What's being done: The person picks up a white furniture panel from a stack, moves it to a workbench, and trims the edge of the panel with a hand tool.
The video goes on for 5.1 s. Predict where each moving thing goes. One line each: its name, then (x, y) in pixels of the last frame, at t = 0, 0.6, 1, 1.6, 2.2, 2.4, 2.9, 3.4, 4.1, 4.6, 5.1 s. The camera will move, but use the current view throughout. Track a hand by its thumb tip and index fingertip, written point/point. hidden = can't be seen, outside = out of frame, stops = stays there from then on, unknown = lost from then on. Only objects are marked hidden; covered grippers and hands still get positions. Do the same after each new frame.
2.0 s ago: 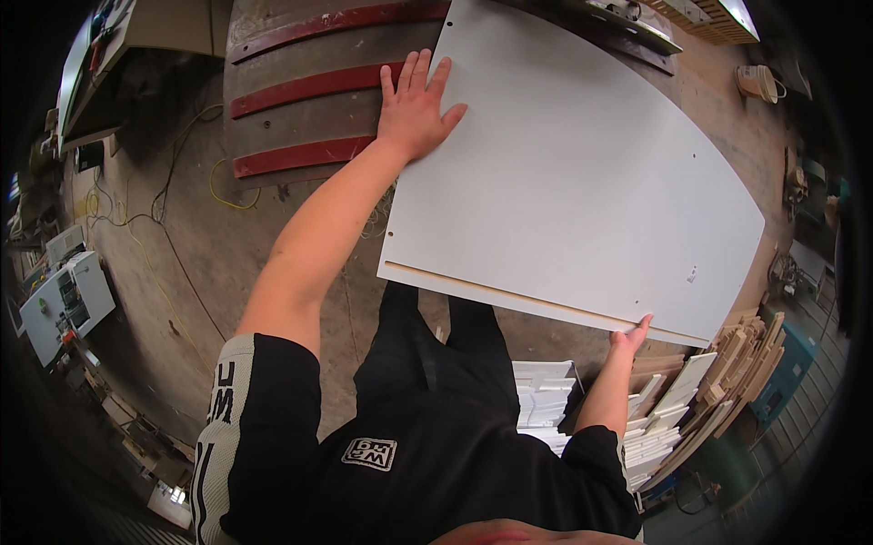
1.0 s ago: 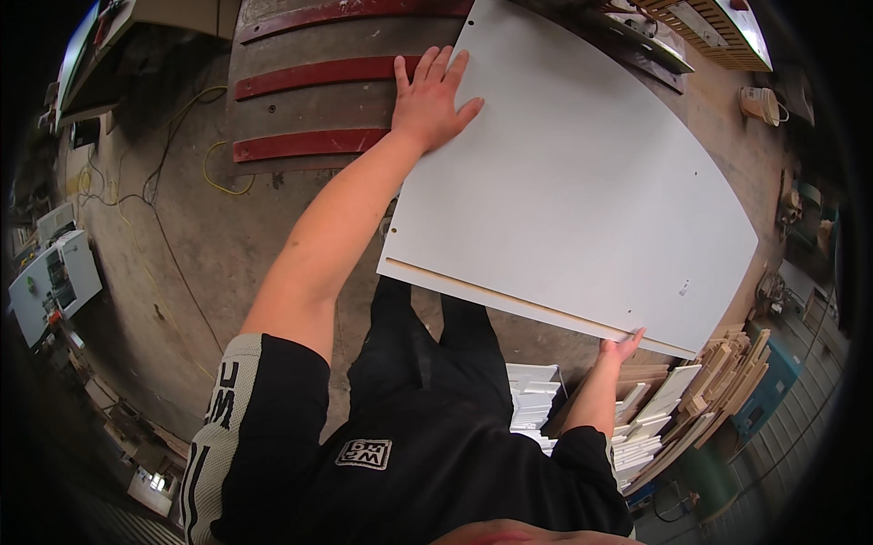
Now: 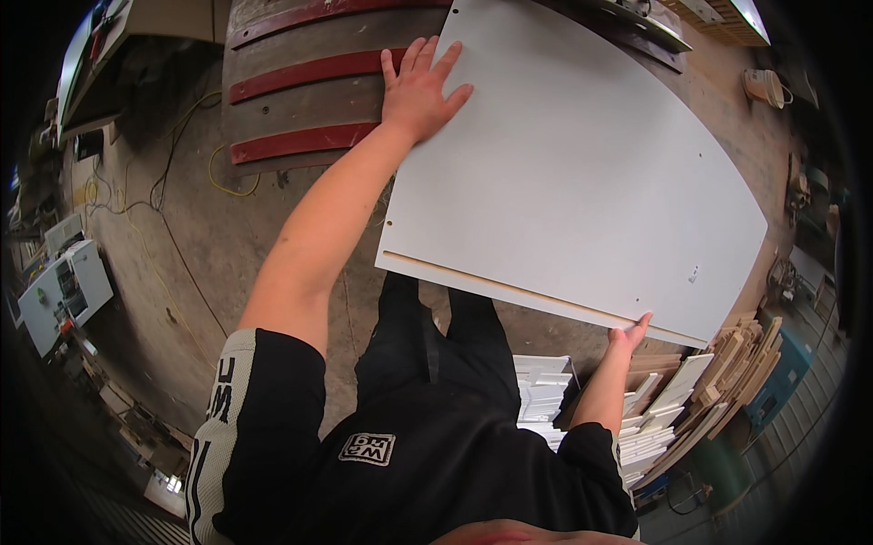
white furniture panel: (569, 180) (567, 180) (568, 176) (574, 169) (591, 177) (587, 176) (575, 173) (565, 178) (566, 185) stops
left hand: (468, 88)/(456, 44) (465, 86)/(453, 43) (462, 84)/(449, 39) (444, 83)/(436, 42) (437, 84)/(428, 41) (428, 85)/(418, 41) (478, 57)/(452, 9) (464, 56)/(443, 5) (449, 49)/outside (444, 49)/(431, 0) (437, 50)/(424, 2)

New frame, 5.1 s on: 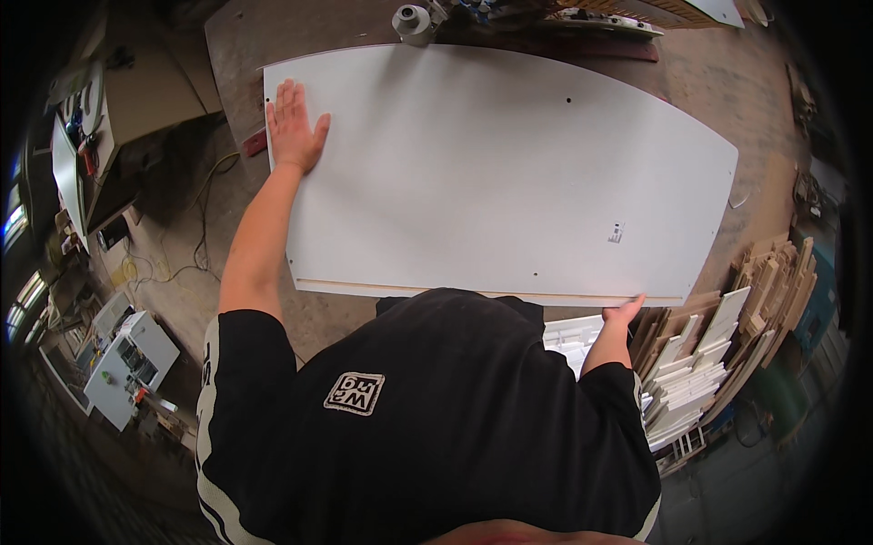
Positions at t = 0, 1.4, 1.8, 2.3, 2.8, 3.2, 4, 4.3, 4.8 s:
white furniture panel: (487, 177) (494, 182) (483, 179) (493, 178) (473, 176) (487, 178) (500, 185) stops
left hand: (327, 116)/(299, 85) (429, 118)/(413, 78) unknown
right hand: (644, 291)/(630, 282) (628, 285)/(610, 274) (618, 288)/(600, 276) (627, 292)/(610, 286) (668, 279)/(668, 289) (669, 273)/(660, 282) (661, 273)/(647, 280) stops

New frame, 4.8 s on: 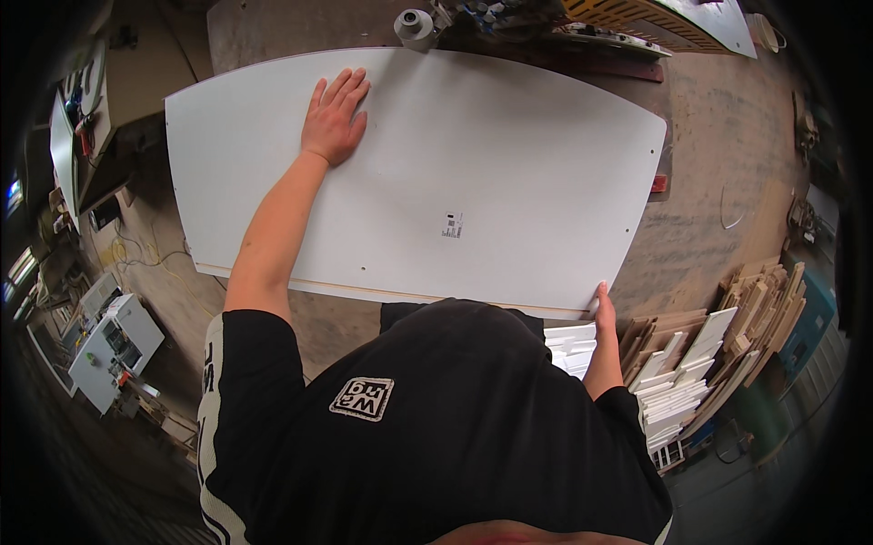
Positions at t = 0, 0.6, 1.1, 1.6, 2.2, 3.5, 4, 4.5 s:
white furniture panel: (405, 180) (405, 176) (413, 177) (426, 181) (436, 182) stops
right hand: (603, 282)/(592, 290) (598, 281)/(590, 284) (595, 282)/(584, 284) (587, 279)/(573, 282) (577, 281)/(562, 294) (586, 170)/(613, 149) (578, 169)/(604, 148) (573, 168)/(598, 147)

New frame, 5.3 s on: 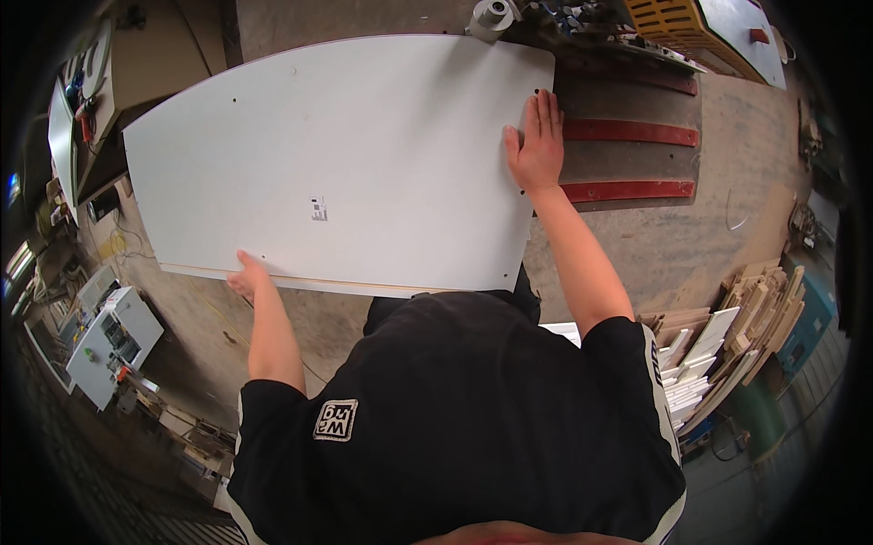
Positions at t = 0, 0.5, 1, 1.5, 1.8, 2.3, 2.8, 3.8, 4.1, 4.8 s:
white furniture panel: (344, 166) (341, 169) (341, 176) (343, 177) (347, 178) (348, 184) (347, 192) (338, 194) (334, 195) (333, 199)
left hand: (239, 253)/(231, 269) (240, 271)/(254, 265) (239, 269)/(252, 269) (250, 280)/(263, 278) (261, 289)/(275, 285) (282, 305)/(295, 298) (296, 315)/(310, 305) (311, 323)/(324, 312) (314, 323)/(324, 308) (284, 359)/(297, 346)
right hand: (511, 128)/(532, 99) (494, 124)/(513, 94) (483, 125)/(502, 96) (476, 119)/(493, 89) (472, 109)/(485, 77) (470, 93)/(477, 61) (468, 98)/(464, 79) (466, 172)/(466, 137) (459, 161)/(457, 126) (457, 135)/(449, 101)

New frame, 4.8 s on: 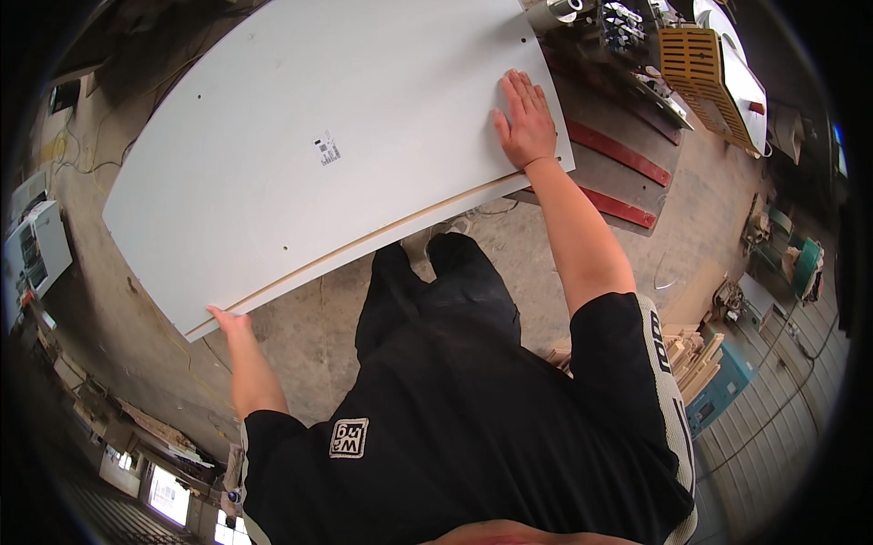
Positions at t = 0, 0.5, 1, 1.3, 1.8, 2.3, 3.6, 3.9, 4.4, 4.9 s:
white furniture panel: (341, 129) (346, 135) (349, 134) (348, 128) (342, 138) (345, 130) (343, 146) (342, 151) (338, 152) (318, 166)
left hand: (206, 304)/(221, 294) (218, 311)/(238, 306) (228, 317)/(249, 313) (240, 321)/(257, 316) (255, 332)/(269, 314) (220, 323)/(212, 345) (189, 242)/(190, 254) (195, 252)/(197, 261) (214, 264)/(221, 273) (208, 268)/(211, 278)

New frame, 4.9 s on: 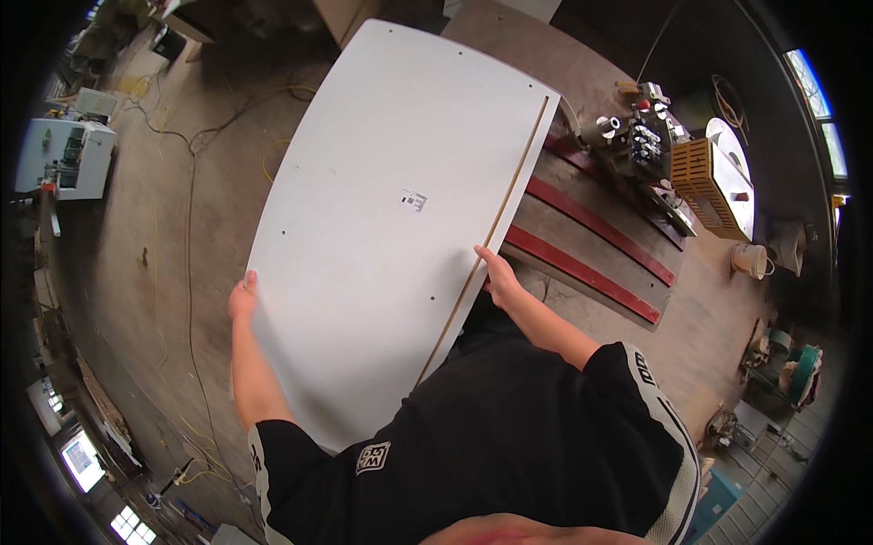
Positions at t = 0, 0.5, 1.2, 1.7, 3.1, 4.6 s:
white furniture panel: (391, 225) (349, 201) (590, 209) (677, 199) (543, 298) (514, 245)
left hand: (254, 271)/(247, 284) (164, 284)/(160, 293) (201, 240)/(139, 167) (715, 158)/(752, 104) (484, 359)/(477, 366) (333, 230)/(344, 234)
right hand: (480, 250)/(474, 257) (459, 266)/(445, 266) (588, 299)/(559, 263) (640, 247)/(622, 208) (668, 430)/(660, 378) (542, 359)/(533, 355)

